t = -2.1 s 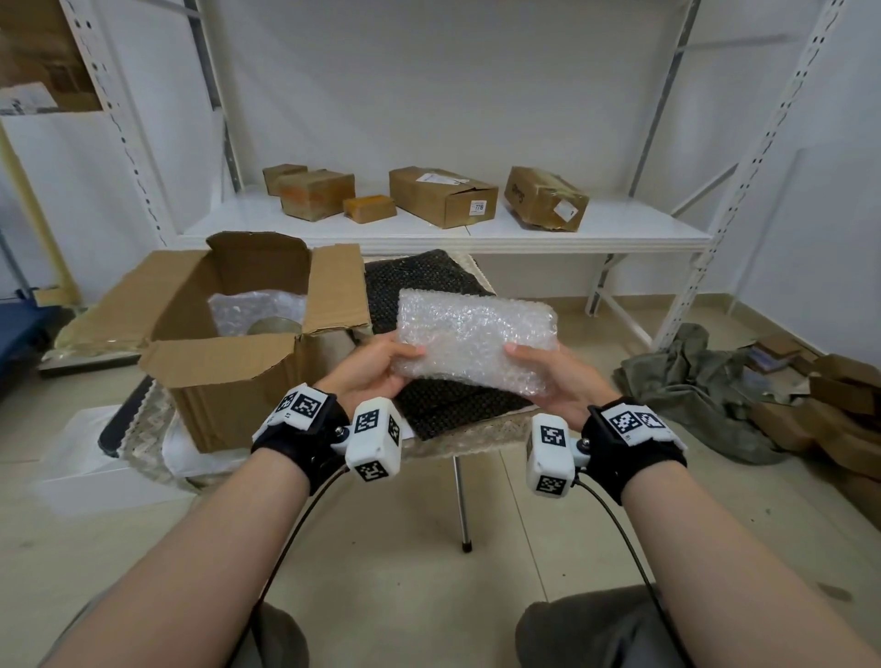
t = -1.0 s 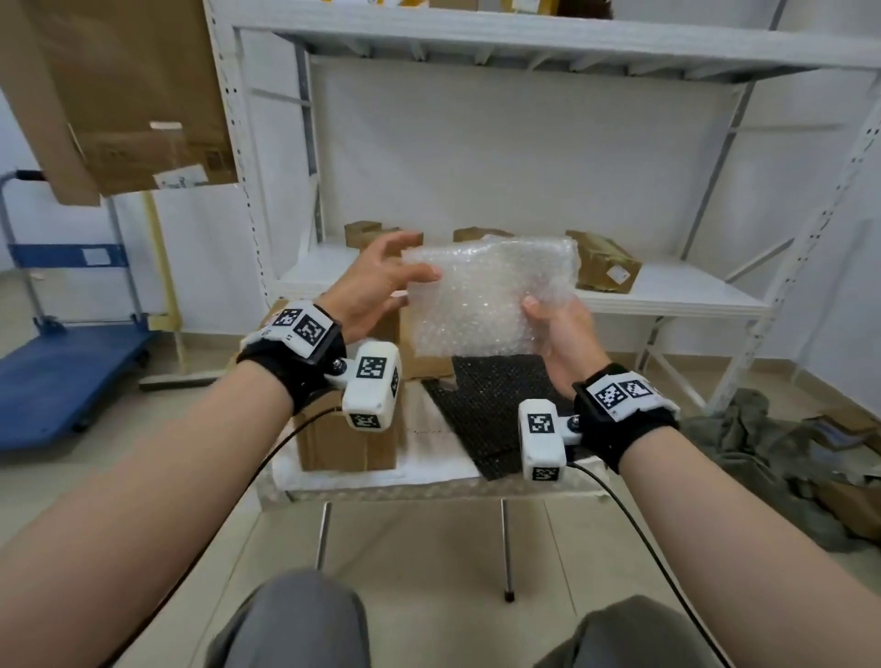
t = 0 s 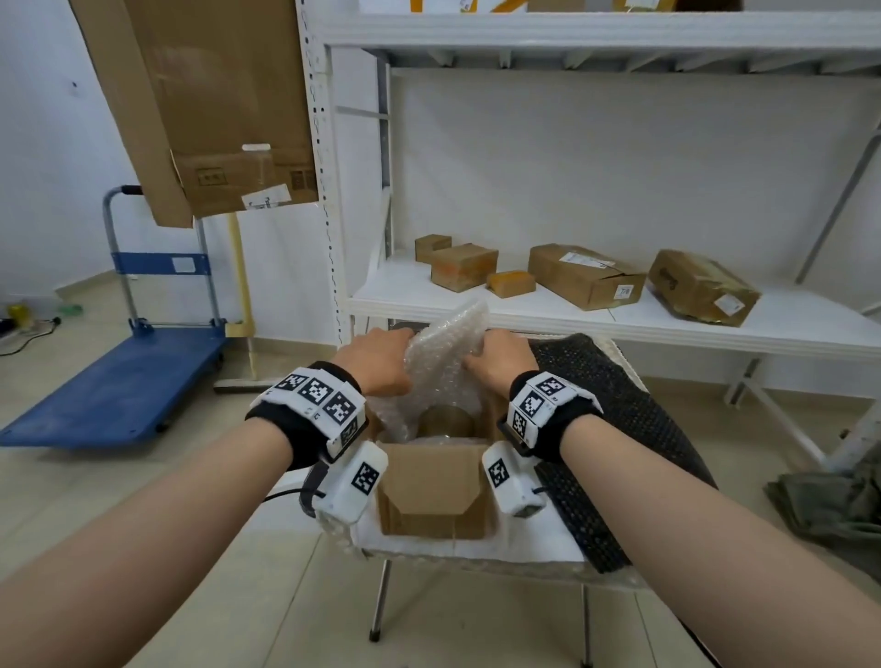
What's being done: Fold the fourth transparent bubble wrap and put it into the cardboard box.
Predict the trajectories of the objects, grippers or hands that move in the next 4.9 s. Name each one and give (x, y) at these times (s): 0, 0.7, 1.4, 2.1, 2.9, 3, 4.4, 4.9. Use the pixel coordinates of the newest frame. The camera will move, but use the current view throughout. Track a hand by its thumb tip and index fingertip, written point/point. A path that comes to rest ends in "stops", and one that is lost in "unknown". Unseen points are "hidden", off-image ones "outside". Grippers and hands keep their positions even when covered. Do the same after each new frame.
transparent bubble wrap: (438, 361) (417, 377) (410, 377) (414, 374) (409, 397) (413, 389) (403, 402) (394, 419)
left hand: (401, 380)/(410, 352) (441, 339)/(411, 361) (454, 341)/(438, 336) (420, 333)/(401, 339) (449, 349)/(413, 367) (458, 336)/(414, 358) (404, 389)/(408, 370) (402, 416)/(407, 399)
right hand: (465, 352)/(479, 357) (435, 345)/(429, 371) (412, 360)/(434, 364) (416, 390)/(428, 398) (381, 391)/(397, 390) (389, 388)/(395, 389) (394, 436)/(402, 440) (403, 431)/(415, 434)

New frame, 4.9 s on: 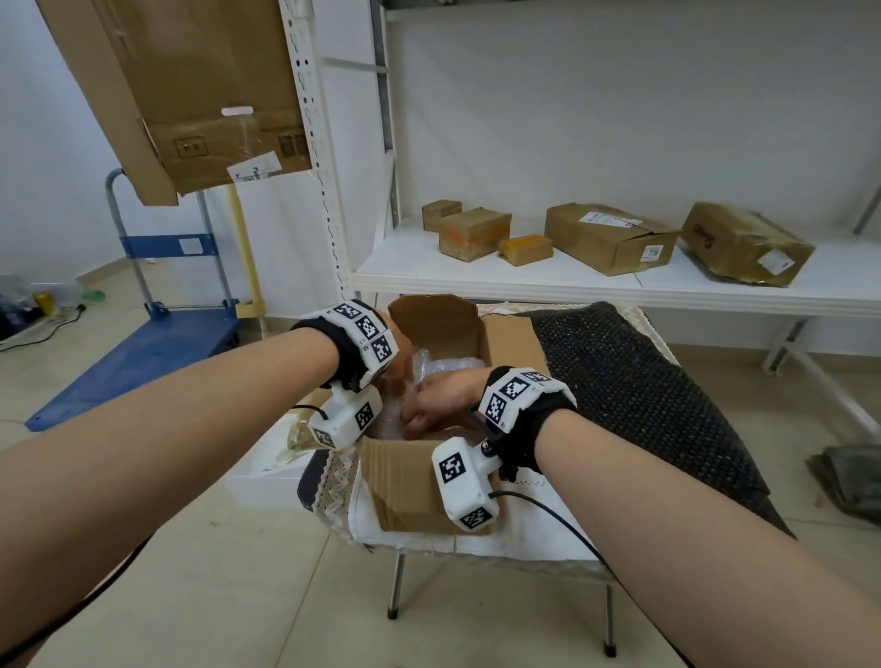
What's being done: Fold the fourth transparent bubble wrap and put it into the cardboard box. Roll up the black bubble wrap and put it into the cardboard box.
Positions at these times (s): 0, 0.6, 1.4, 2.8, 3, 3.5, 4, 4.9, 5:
transparent bubble wrap: (392, 406) (393, 404) (392, 415) hidden (419, 383) stops
black bubble wrap: (640, 397) (640, 397) (640, 397) (640, 397) (640, 397) (640, 397) (714, 454) (710, 510) (712, 518)
left hand: (401, 403)/(409, 382) (403, 396)/(412, 377) (413, 383)/(414, 371) (626, 417)/(605, 401) (676, 455)/(651, 434) (656, 531)/(622, 488) (624, 480)/(622, 464) (597, 482)/(554, 452) (595, 502)/(542, 456)
right hand: (401, 420)/(413, 423) (394, 430)/(407, 436) (407, 414)/(415, 423) (648, 364)/(649, 371) (703, 393)/(698, 401) (697, 464)/(695, 472) (734, 438)/(733, 454) (757, 501)/(802, 483) (765, 511)/(769, 497)

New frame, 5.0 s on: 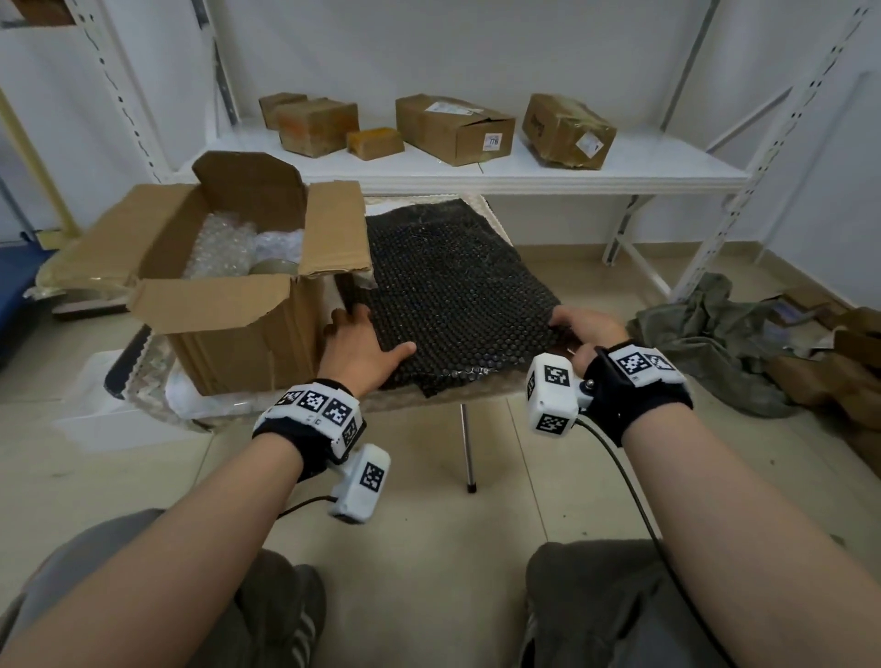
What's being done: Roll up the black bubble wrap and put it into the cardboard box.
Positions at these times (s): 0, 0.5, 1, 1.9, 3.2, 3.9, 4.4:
black bubble wrap: (454, 296) (447, 313) (455, 316) (485, 324) (499, 299) (486, 301) (502, 280)
left hand: (413, 343)/(369, 315) (392, 336)/(361, 308) (380, 344)/(397, 306) (398, 298)/(385, 291) (410, 309)/(403, 293) (368, 262)/(379, 267) (422, 305)/(403, 282)
right hand: (542, 325)/(551, 318) (547, 332)/(548, 320) (547, 316)/(547, 293) (576, 290)/(574, 265) (580, 270)/(587, 263) (559, 353)/(554, 323) (592, 272)/(599, 260)

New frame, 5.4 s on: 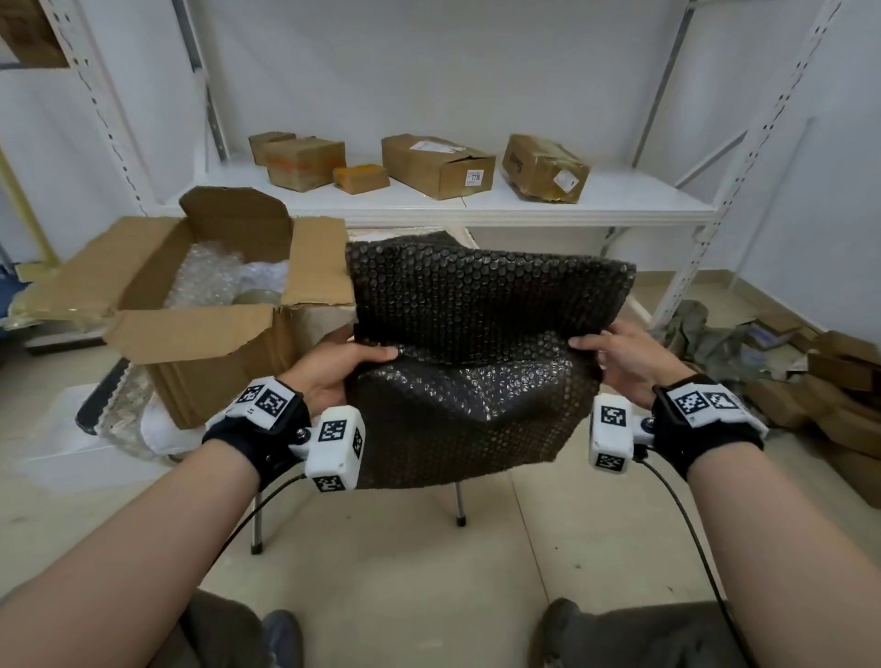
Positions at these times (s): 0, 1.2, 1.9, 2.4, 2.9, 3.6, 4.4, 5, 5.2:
black bubble wrap: (479, 361) (468, 409) (467, 399) (462, 398) (460, 400) (466, 392) (484, 360) (486, 377) (483, 377)
left hand: (398, 357)/(395, 335) (380, 339)/(378, 351) (376, 335)/(378, 344) (365, 327)/(367, 341) (349, 319)/(357, 330) (399, 368)/(404, 349) (381, 340)/(395, 329) (365, 310)/(386, 343) (384, 320)/(394, 343)
right hand: (569, 347)/(561, 327) (551, 349)/(567, 352) (558, 338)/(554, 347) (553, 337)/(548, 347) (542, 351)/(553, 332) (557, 345)/(557, 334) (575, 352)/(566, 330) (595, 314)/(589, 307) (593, 336)/(597, 307)

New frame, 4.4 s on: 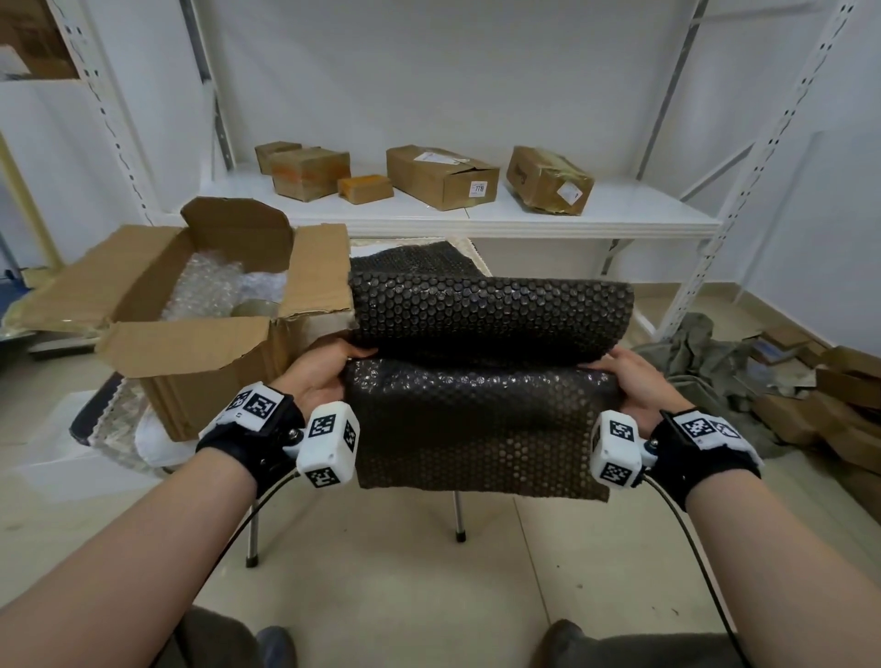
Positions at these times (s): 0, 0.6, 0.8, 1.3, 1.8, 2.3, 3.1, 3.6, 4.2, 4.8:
black bubble wrap: (485, 375) (486, 392) (483, 392) (475, 390) (482, 376) (476, 374) (476, 353) (472, 370) (484, 374) (456, 406)
left hand: (380, 353)/(394, 342) (364, 322)/(385, 356) (383, 333)/(394, 356) (379, 346)/(388, 345) (401, 347)/(403, 356) (391, 334)/(394, 357) (364, 334)/(380, 336) (347, 302)/(384, 315) (436, 326)/(437, 329) (452, 328)/(436, 326)
right hand: (577, 367)/(568, 345) (598, 330)/(592, 321) (595, 351)/(600, 322) (558, 371)/(549, 370) (565, 355)/(550, 359) (556, 381)/(551, 357) (607, 339)/(596, 352) (557, 383)/(542, 352) (551, 390)/(533, 368) (463, 383)/(458, 383)

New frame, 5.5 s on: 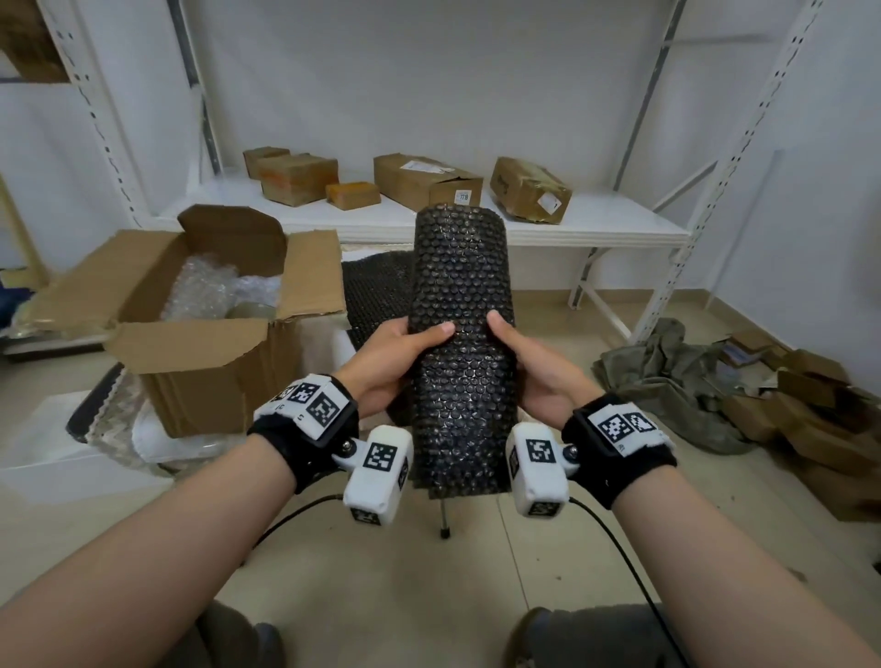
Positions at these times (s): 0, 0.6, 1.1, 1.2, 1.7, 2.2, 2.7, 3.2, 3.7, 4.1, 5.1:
black bubble wrap: (464, 351) (323, 253) (228, 177) (225, 154) (230, 189) (267, 256) (281, 242) (267, 239) (253, 267) (275, 225) (241, 231)
left hand: (452, 331)/(454, 331) (290, 169)/(334, 222) (210, 127)/(238, 156) (213, 106)/(232, 128) (154, 5)/(154, 28) (234, 79)/(236, 63) (269, 104)/(274, 82) (252, 134)/(264, 103) (246, 138)/(253, 154) (221, 189)/(231, 207) (214, 227)/(223, 241)
right hand: (486, 319)/(467, 332) (341, 221)/(316, 229) (193, 206)/(232, 191) (202, 209)/(218, 203) (228, 243)/(219, 210) (219, 191)/(228, 192) (236, 162)/(239, 150) (226, 159)/(230, 133) (220, 160)/(280, 153) (280, 144)/(317, 127) (213, 168)/(232, 118)

